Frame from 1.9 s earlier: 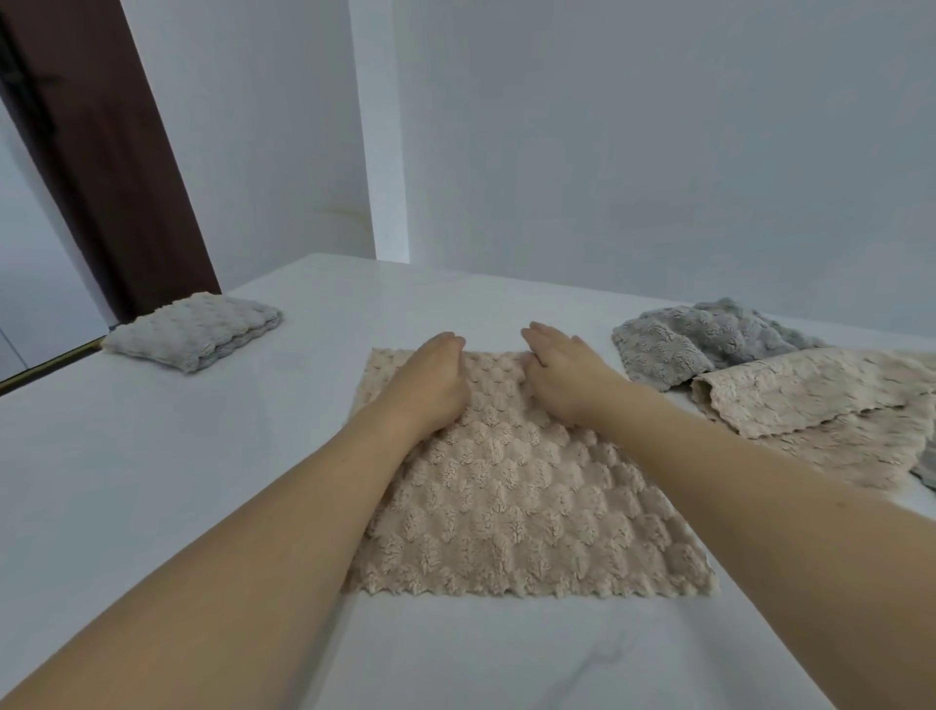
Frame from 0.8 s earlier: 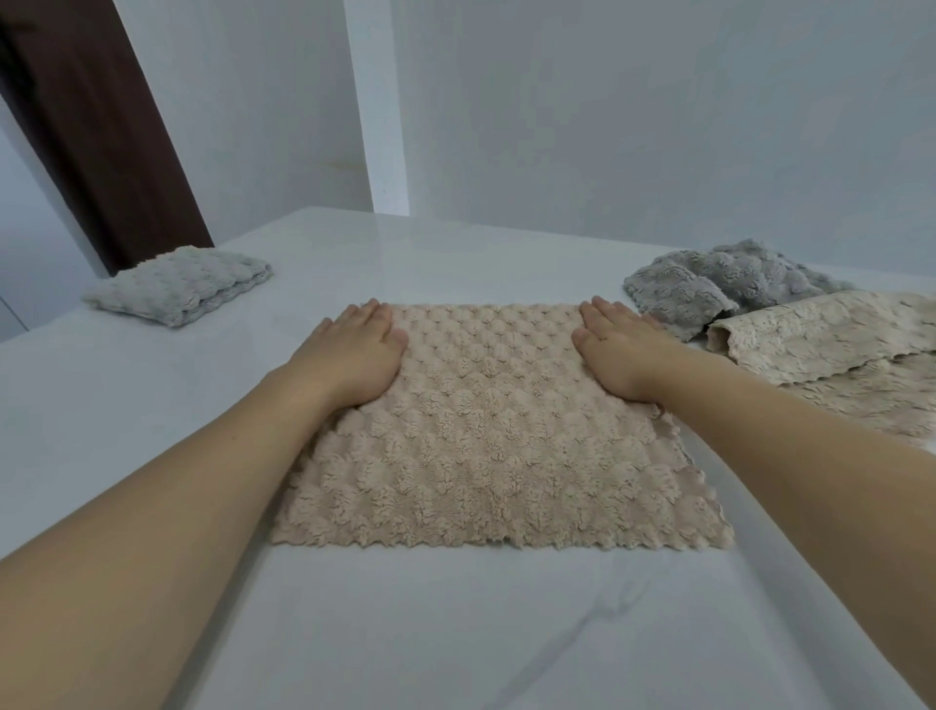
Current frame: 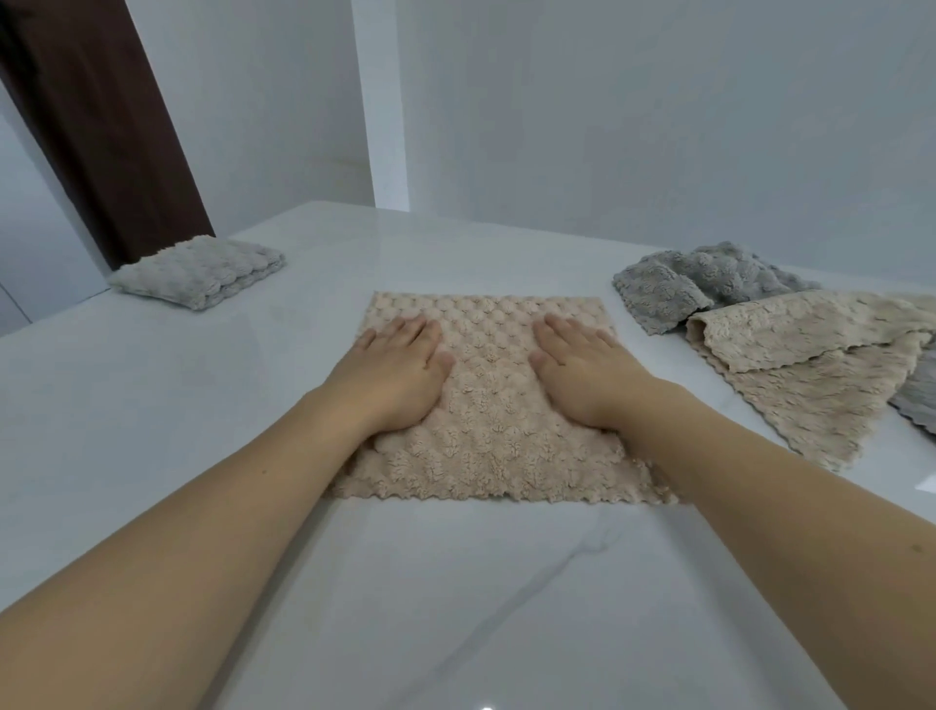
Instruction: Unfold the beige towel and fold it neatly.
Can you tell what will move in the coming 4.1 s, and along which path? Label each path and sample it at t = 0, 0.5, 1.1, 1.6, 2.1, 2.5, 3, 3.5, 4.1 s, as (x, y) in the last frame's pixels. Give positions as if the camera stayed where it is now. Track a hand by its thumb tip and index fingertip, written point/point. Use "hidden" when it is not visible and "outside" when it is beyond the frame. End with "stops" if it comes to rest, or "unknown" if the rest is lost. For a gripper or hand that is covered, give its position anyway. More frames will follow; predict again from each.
beige textured towel: (493, 384) (493, 384) (493, 384) (498, 390) (513, 438) (494, 383) (494, 391) (498, 387) (479, 383)
left hand: (445, 350)/(434, 315) (456, 368)/(443, 327) (420, 394)/(412, 349) (416, 461)/(444, 447) (395, 436)/(380, 458) (407, 330)/(407, 338) (416, 326)/(405, 332) (374, 312)/(380, 338) (409, 294)/(405, 290)
right hand: (537, 347)/(537, 315) (534, 359)/(537, 319) (568, 396)/(564, 352) (526, 502)/(530, 452) (644, 440)/(657, 450) (572, 314)/(578, 328) (585, 336)/(598, 345) (594, 321)/(599, 324) (531, 303)/(529, 299)

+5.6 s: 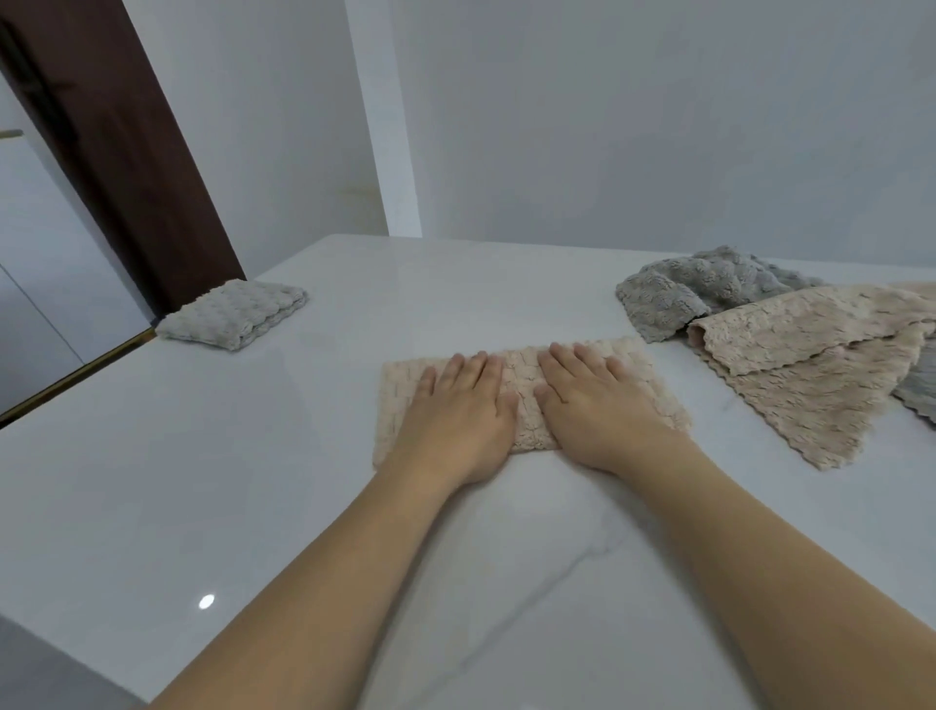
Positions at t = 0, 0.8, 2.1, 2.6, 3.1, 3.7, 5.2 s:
beige textured towel: (526, 398) (500, 401) (510, 463) (528, 405) stops
left hand: (509, 388)/(496, 349) (411, 399)/(408, 397) (458, 447)/(440, 468) (480, 360)/(495, 359) (473, 357)/(469, 353) (486, 345)/(494, 348) (488, 363)/(473, 354)
right hand: (540, 383)/(544, 346) (574, 359)/(587, 332) (580, 481)/(574, 491) (586, 357)/(581, 370) (556, 356)/(565, 368) (565, 353)/(566, 355) (527, 355)/(567, 360)

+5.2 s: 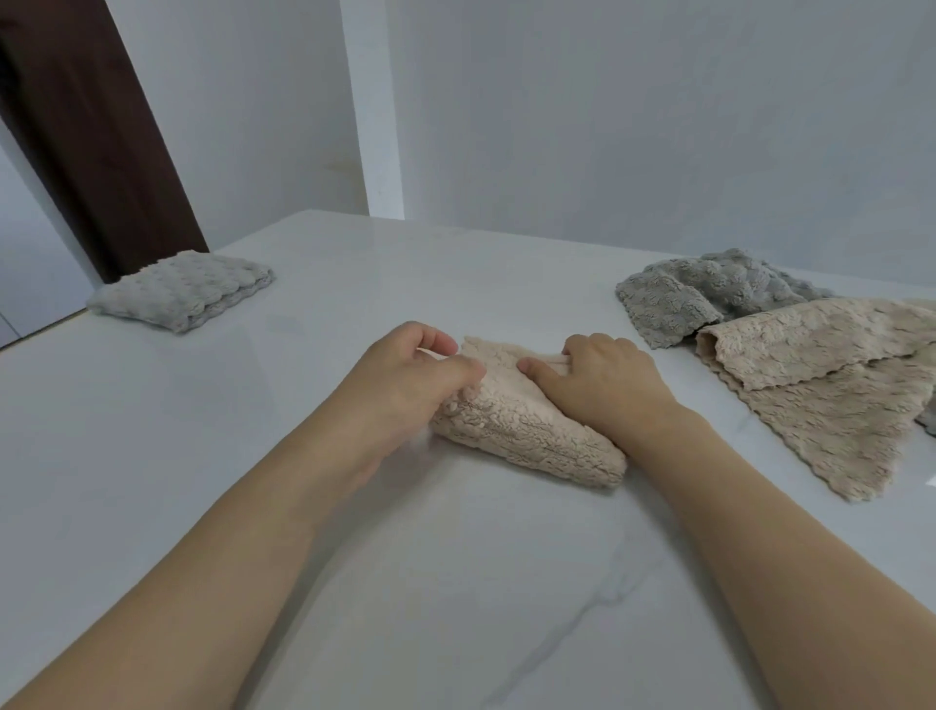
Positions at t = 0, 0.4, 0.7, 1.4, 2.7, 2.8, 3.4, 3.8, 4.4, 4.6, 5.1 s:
beige textured towel: (524, 416) (525, 400) (528, 400) (512, 398) (498, 372) (500, 373) (514, 387) (528, 400) (520, 377) (499, 360) (507, 345)
left hand: (483, 364)/(465, 352) (498, 391)/(465, 407) (483, 403)/(460, 395) (474, 386)/(439, 368) (519, 448)/(510, 432) (524, 447)/(517, 419) (543, 424)/(517, 412) (514, 361)/(498, 372) (450, 330)/(434, 374) (432, 323)/(428, 336) (438, 315)/(441, 331)
right hand: (524, 356)/(565, 363) (537, 336)/(580, 367) (537, 339)/(576, 366) (549, 333)/(575, 375) (547, 339)/(551, 349) (547, 339)/(550, 348) (547, 340)/(551, 347) (549, 329)/(585, 374) (554, 293)/(574, 319) (569, 281)/(567, 300) (568, 319)/(580, 295)

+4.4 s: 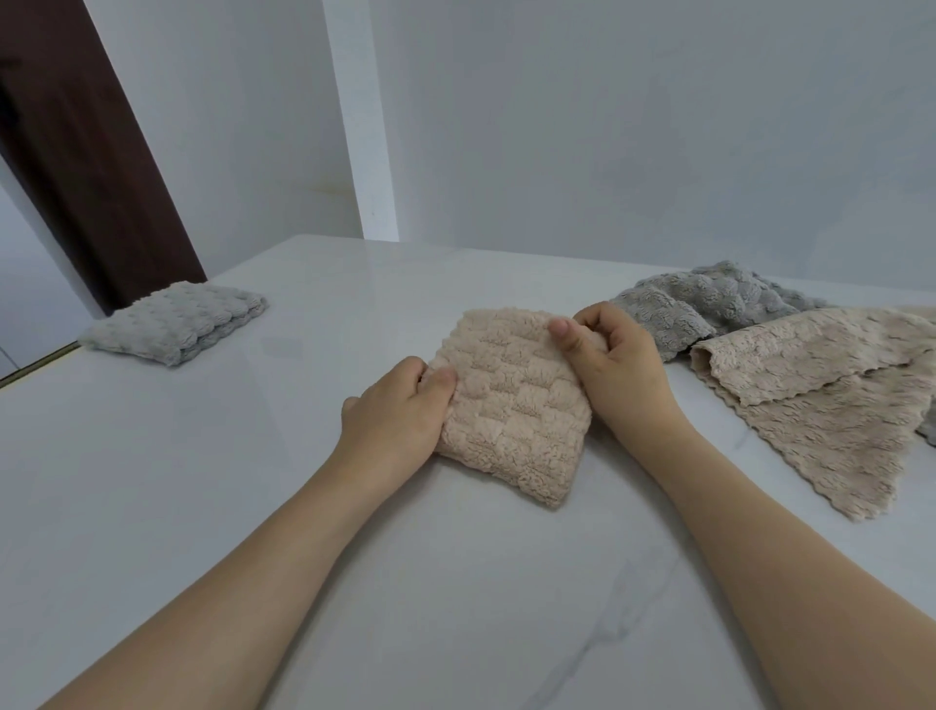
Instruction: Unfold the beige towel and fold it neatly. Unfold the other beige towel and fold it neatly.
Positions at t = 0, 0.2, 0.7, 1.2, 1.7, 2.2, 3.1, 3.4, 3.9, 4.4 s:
beige textured towel: (513, 403) (492, 386) (499, 369) (527, 235) (527, 270) stops
beige textured towel: (826, 388) (826, 388) (826, 388) hidden hidden hidden (838, 399) (833, 393) (886, 362) (831, 533)
left hand: (442, 357)/(427, 401) (423, 350)/(420, 362) (429, 341)/(433, 357) (479, 236)/(480, 238) (492, 256)/(494, 255) (492, 261)/(488, 264) (761, 399)/(752, 382) (760, 366)/(750, 376) (750, 245)/(768, 276) (500, 186)/(573, 213)
right hand: (543, 317)/(566, 341) (559, 304)/(559, 321) (560, 340)/(571, 316) (575, 226)/(563, 215) (569, 271)/(566, 268) (573, 268)/(569, 267) (822, 349)/(796, 318) (789, 381)/(770, 348) (890, 271)/(893, 285) (822, 242)/(787, 253)

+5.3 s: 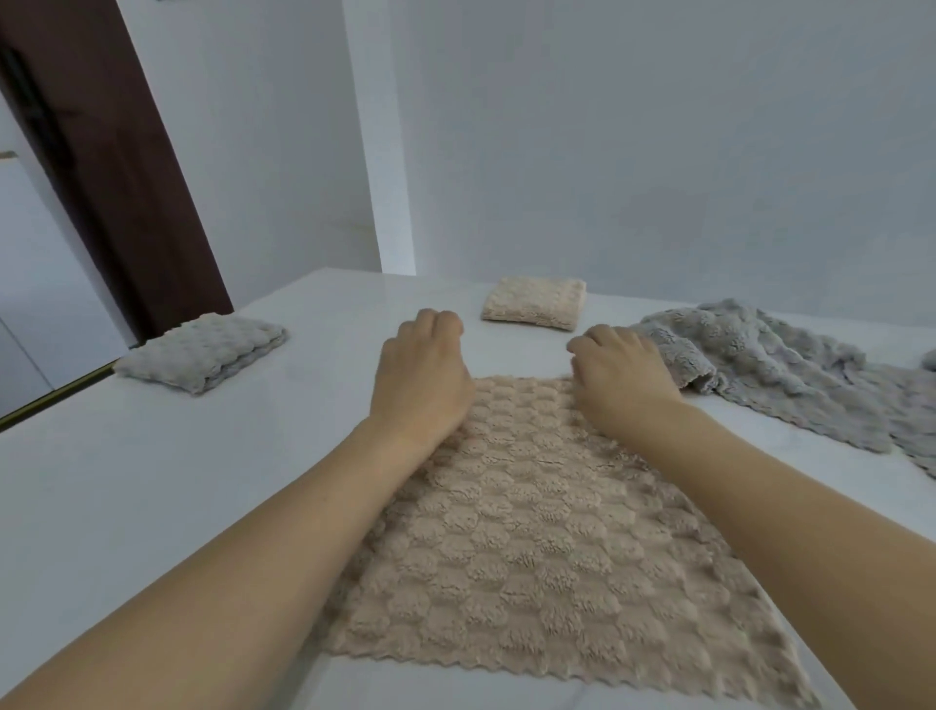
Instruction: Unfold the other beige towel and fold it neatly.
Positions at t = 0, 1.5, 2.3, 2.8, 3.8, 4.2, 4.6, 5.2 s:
beige textured towel: (534, 520) (541, 507) (532, 507) (534, 505) (542, 513) (550, 533) (575, 689) (556, 533)
left hand: (445, 353)/(455, 322) (513, 528)/(496, 458) (510, 392)/(505, 361) (443, 400)/(435, 371) (440, 569)/(432, 481) (394, 614)/(420, 614) outside (451, 447)/(448, 460)
right hand: (582, 360)/(575, 345) (588, 527)/(595, 466) (558, 405)/(560, 373) (627, 411)/(636, 379) (672, 548)/(675, 479) (667, 678)/(631, 601) outside (652, 452)/(663, 463)

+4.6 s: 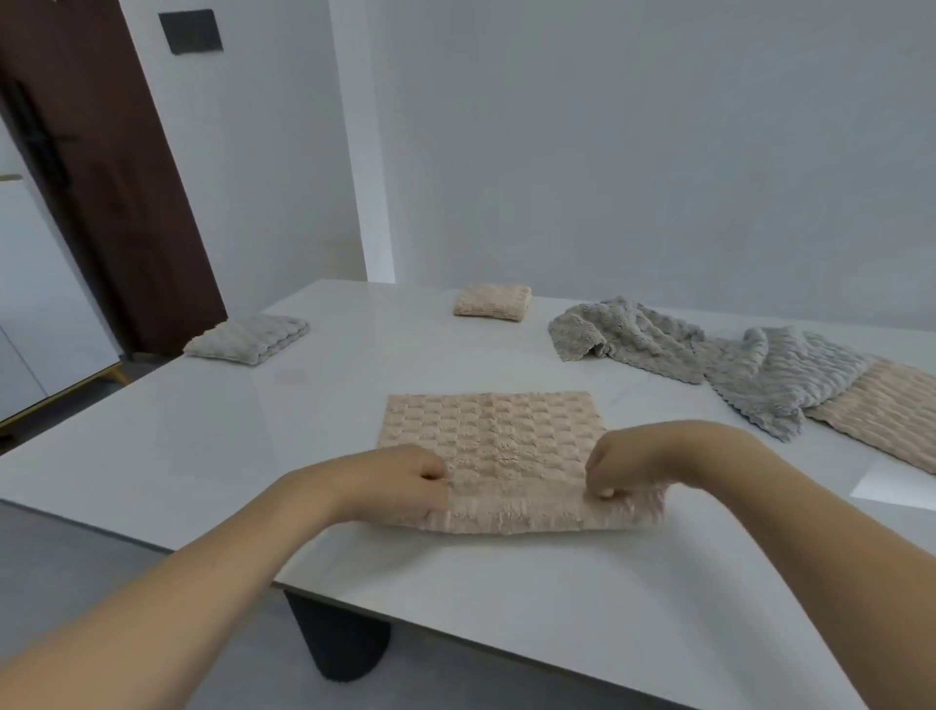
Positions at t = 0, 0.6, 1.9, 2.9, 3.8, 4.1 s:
beige textured towel: (500, 463) (503, 437) (507, 428) (504, 424) stops
left hand: (446, 496)/(422, 496) (437, 388)/(434, 397) (439, 379)/(425, 387) (491, 405)/(482, 377) (491, 389)/(481, 369) (477, 402)/(467, 377)
right hand: (606, 487)/(611, 493) (560, 387)/(568, 394) (580, 367)/(569, 370) (518, 403)/(520, 379) (519, 394)/(521, 365) (530, 405)/(529, 379)

